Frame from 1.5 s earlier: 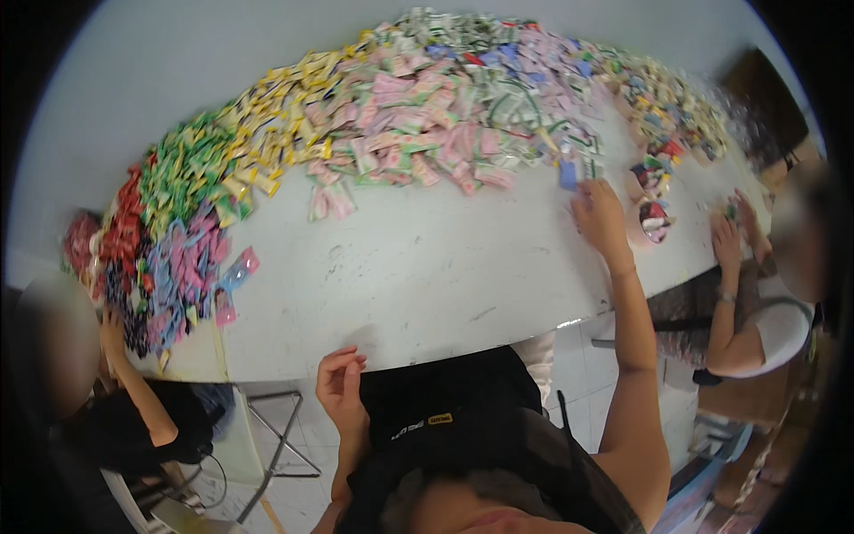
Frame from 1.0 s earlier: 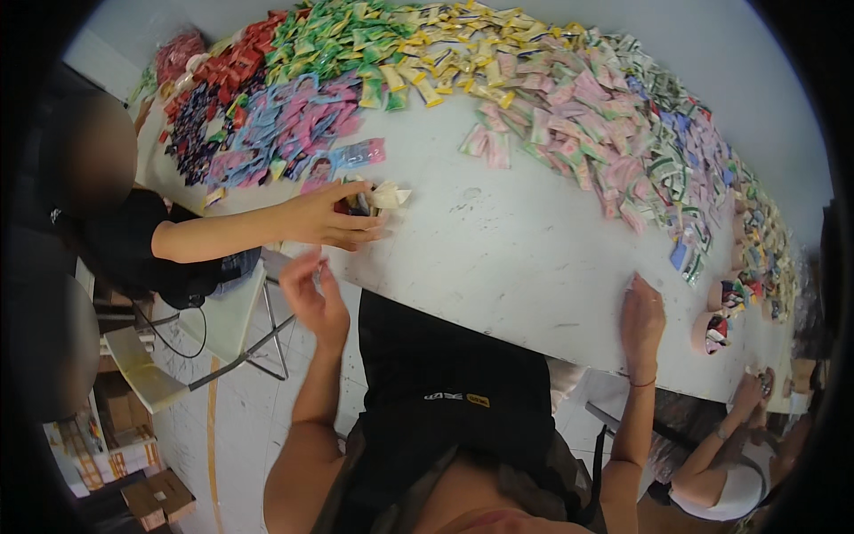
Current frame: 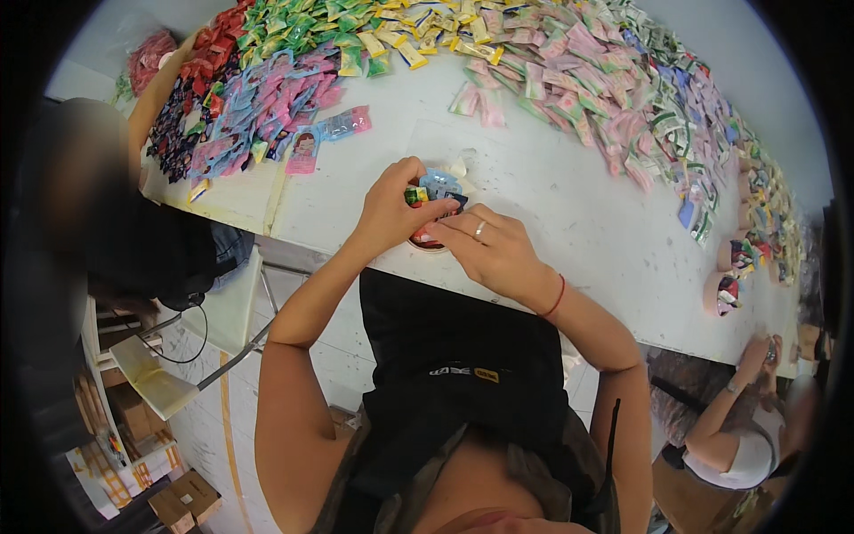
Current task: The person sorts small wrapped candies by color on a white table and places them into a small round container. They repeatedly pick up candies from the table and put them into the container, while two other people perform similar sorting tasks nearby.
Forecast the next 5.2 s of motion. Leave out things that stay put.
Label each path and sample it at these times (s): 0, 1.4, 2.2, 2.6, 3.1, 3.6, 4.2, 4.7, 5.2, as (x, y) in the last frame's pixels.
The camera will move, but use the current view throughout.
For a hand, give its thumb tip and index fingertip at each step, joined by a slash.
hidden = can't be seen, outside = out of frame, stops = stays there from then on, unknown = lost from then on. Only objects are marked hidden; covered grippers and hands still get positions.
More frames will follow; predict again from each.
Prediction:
round pink candy container: (434, 214) (459, 211) (462, 217) (462, 215) (474, 215) (468, 218) (473, 220) (472, 220) (627, 268)
pink and green candy packet: hidden (468, 239) (567, 189) (590, 168) stops
white and green candy packet: hidden hidden hidden (701, 169) (479, 234) (476, 233) (476, 233) (476, 233) hidden
yellow candy packet: hidden hidden hidden hidden hidden hidden (505, 204) (496, 231) hidden
left hand: (451, 208)/(417, 189) (465, 238)/(462, 177) (457, 233)/(461, 191) (452, 228)/(456, 190) (476, 223)/(475, 182) (471, 245)/(471, 190) (469, 228)/(474, 190) (464, 231)/(467, 187) (536, 289)/(537, 216)
right hand: (451, 244)/(435, 233) (489, 227)/(484, 221) (558, 205)/(566, 181) (697, 170)/(704, 158) (501, 235)/(489, 228) (482, 203)/(497, 203) (511, 206)/(520, 163) (494, 244)/(489, 221) (599, 281)/(637, 273)

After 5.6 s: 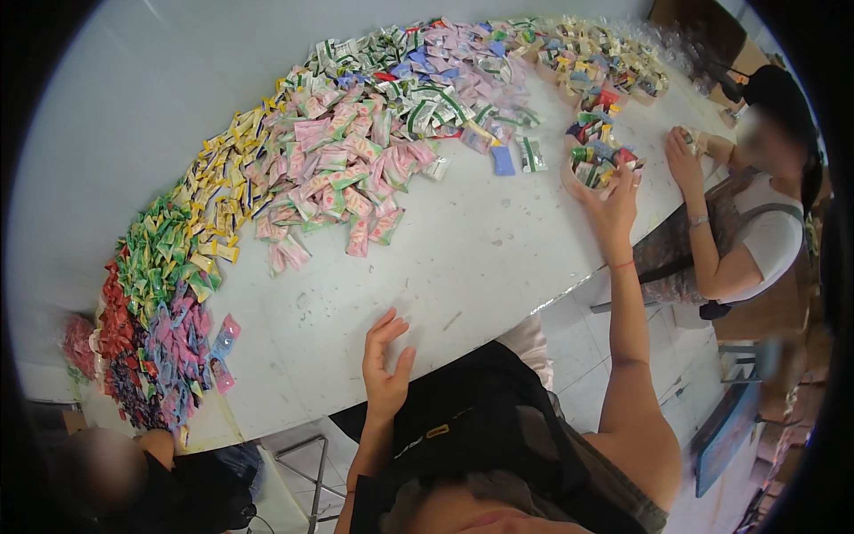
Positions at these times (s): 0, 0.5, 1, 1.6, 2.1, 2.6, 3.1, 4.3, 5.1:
heap of yellow candy packets: (229, 180) (229, 180) (229, 180) (229, 180) (229, 180) (229, 180) (227, 203) (236, 195) (229, 208)
left hand: (412, 351)/(405, 327) (419, 347)/(412, 326) (422, 348)/(415, 327) (425, 345)/(417, 324) (404, 345)/(395, 326) (267, 257)/(239, 247) (253, 251)/(215, 249) (264, 243)/(224, 241) (352, 240)/(328, 201)
right hand: (584, 181)/(617, 161) (474, 146)/(477, 128) (481, 116)/(501, 105) (452, 96)/(480, 89) (260, 153)/(269, 137) (232, 93)/(250, 93) (204, 178)/(232, 175) (244, 157)/(254, 149) (438, 144)/(422, 111)

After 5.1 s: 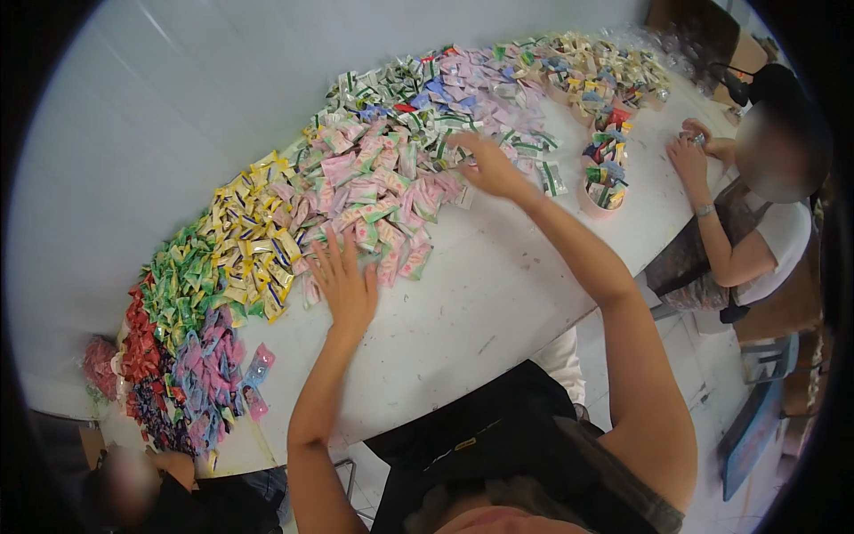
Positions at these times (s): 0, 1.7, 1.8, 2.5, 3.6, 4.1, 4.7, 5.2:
round pink candy container: hidden hidden hidden (286, 396) (369, 358) (369, 356) (374, 354) (378, 356)
blue candy packet: hidden (557, 229) (561, 232) (427, 374) (383, 355) hidden hidden hidden
white and green candy packet: hidden hidden hidden hidden (449, 200) (402, 284) (343, 391) (343, 391)
pink and green candy packet: hidden hidden hidden hidden hidden hidden (349, 292) (367, 364)
left hand: (383, 270)/(358, 233) (359, 418)/(351, 408) (346, 430)/(337, 422) (290, 421)/(256, 365) (378, 360)/(346, 345) (373, 369)/(349, 346) (368, 357)/(355, 342) (372, 357)/(353, 337)
right hand: (461, 173)/(444, 142) (554, 230)/(546, 212) (564, 233)/(555, 215) (432, 382)/(419, 377) (463, 200)/(454, 191) (383, 365)/(377, 363) (368, 293)/(359, 291) (360, 363)/(341, 360)

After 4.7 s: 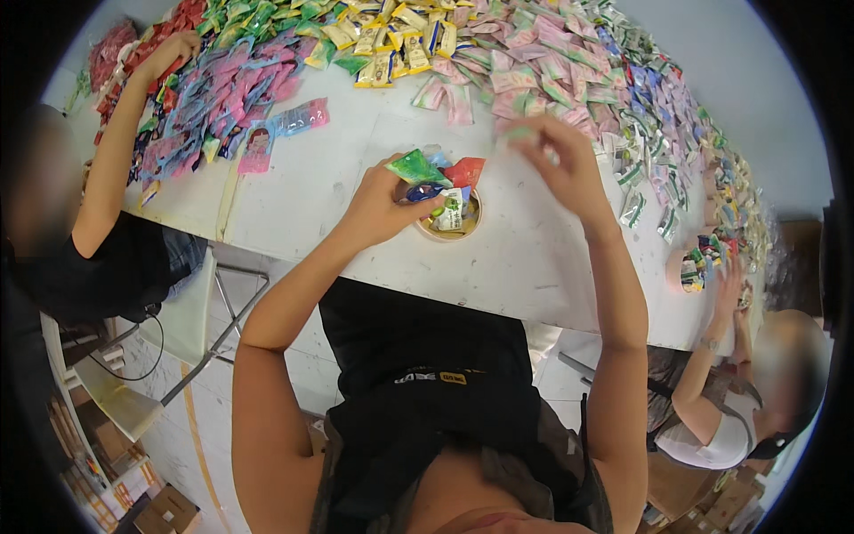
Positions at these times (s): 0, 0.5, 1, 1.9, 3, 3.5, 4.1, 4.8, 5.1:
round pink candy container: (446, 204) (446, 209) (452, 208) (454, 212) (461, 202) (468, 198) (466, 198) (573, 250) (700, 280)
pink and green candy packet: (520, 133) (464, 211) (411, 283) (411, 283) hidden hidden hidden hidden hidden
yellow candy packet: hidden hidden hidden hidden hidden (419, 49) (484, 202) hidden hidden
left hand: (439, 202)/(435, 176) (442, 205)/(437, 170) (445, 205)/(440, 162) (449, 203)/(450, 188) (451, 210)/(453, 168) (472, 219)/(461, 170) (465, 205)/(461, 171) (482, 259)/(486, 200) (343, 256)/(335, 237)
right hand: (513, 151)/(509, 141) (452, 203)/(443, 182) (475, 221)/(471, 198) (484, 227)/(478, 212) (471, 234)/(475, 222) (426, 58)/(413, 48) (506, 210)/(495, 208) (553, 277)/(573, 264) (669, 281)/(692, 280)

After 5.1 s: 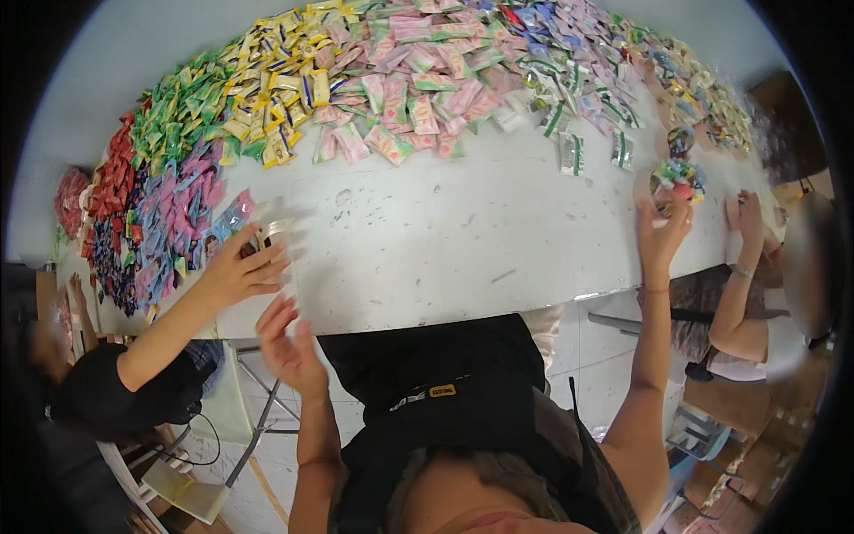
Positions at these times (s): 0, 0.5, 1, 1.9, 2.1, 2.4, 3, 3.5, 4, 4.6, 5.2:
round pink candy container: (263, 243) (259, 245) (352, 210) (356, 213) (360, 214) (364, 219) (368, 213) (367, 212) (351, 216) (359, 218) (369, 218)
white and green candy packet: (571, 154) (556, 154) (464, 206) (372, 228) (372, 228) (372, 212) (376, 204) stops
pale lilac candy packet: hidden hidden hidden hidden (626, 78) (404, 222) (387, 219) (387, 219) (387, 219) (387, 219) hidden
pink and green candy packet: hidden hidden hidden hidden hidden hidden (412, 148) (368, 226) (359, 229) (364, 219) (371, 218)
yellow candy packet: hidden hidden hidden hidden hidden hidden hidden hidden hidden (279, 106) (384, 237)
left hand: (302, 322)/(288, 310) (283, 265)/(256, 241) (366, 222)/(337, 172) (366, 204)/(354, 185) (359, 234)/(341, 170) (375, 220)/(352, 172) (386, 223)/(359, 179) (384, 213)/(363, 179) (373, 245)/(362, 182) (379, 228)/(364, 185) (370, 230)/(359, 173)
right hand: (644, 203)/(667, 191) (561, 184)/(572, 155) (474, 214)/(464, 189) (594, 106)/(591, 94) (610, 93)/(610, 90) (420, 216)/(410, 208) (404, 172)/(405, 166) (402, 218)/(373, 209) (386, 234)/(370, 236) (303, 123)/(286, 115) (400, 261)/(378, 232)

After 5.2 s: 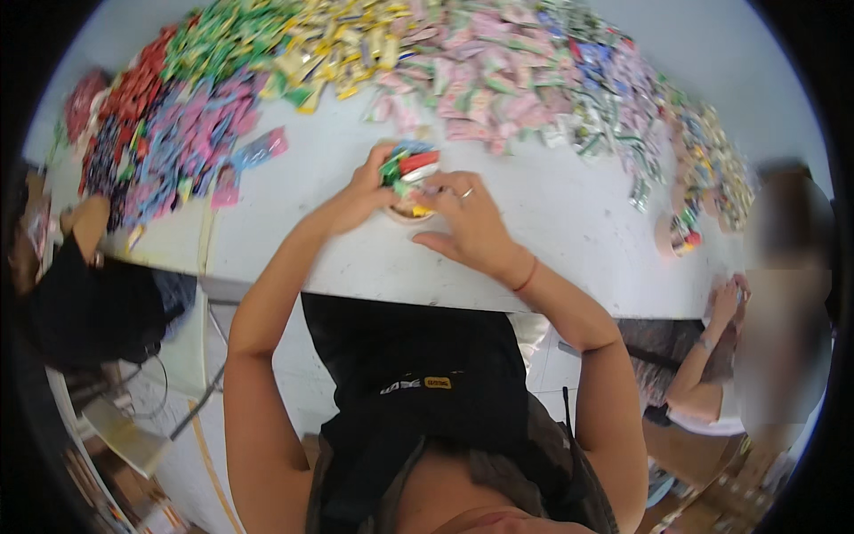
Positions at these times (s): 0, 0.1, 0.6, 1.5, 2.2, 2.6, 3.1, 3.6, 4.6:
round pink candy container: (411, 187) (437, 199) (662, 240) (700, 234) stops
yellow candy packet: (418, 210) (449, 225) hidden hidden hidden hidden hidden hidden hidden
white and green candy packet: (640, 194) (640, 194) (640, 194) (592, 208) (498, 200) (495, 213) (658, 118) hidden hidden
left hand: (401, 202)/(402, 145) (421, 214)/(420, 162) (453, 264)/(456, 218) (425, 267)/(420, 238) (435, 264)/(437, 237) (439, 266)/(440, 240) (426, 268)/(426, 243) (412, 263)/(407, 240) (425, 268)/(425, 249)
right hand: (425, 238)/(415, 203) (445, 245)/(449, 212) (634, 252)/(660, 248) (592, 223)/(599, 201) (505, 200)/(499, 191) (501, 215)/(498, 206) (638, 118)/(641, 110) (641, 124)/(639, 127) (652, 150)/(651, 151)

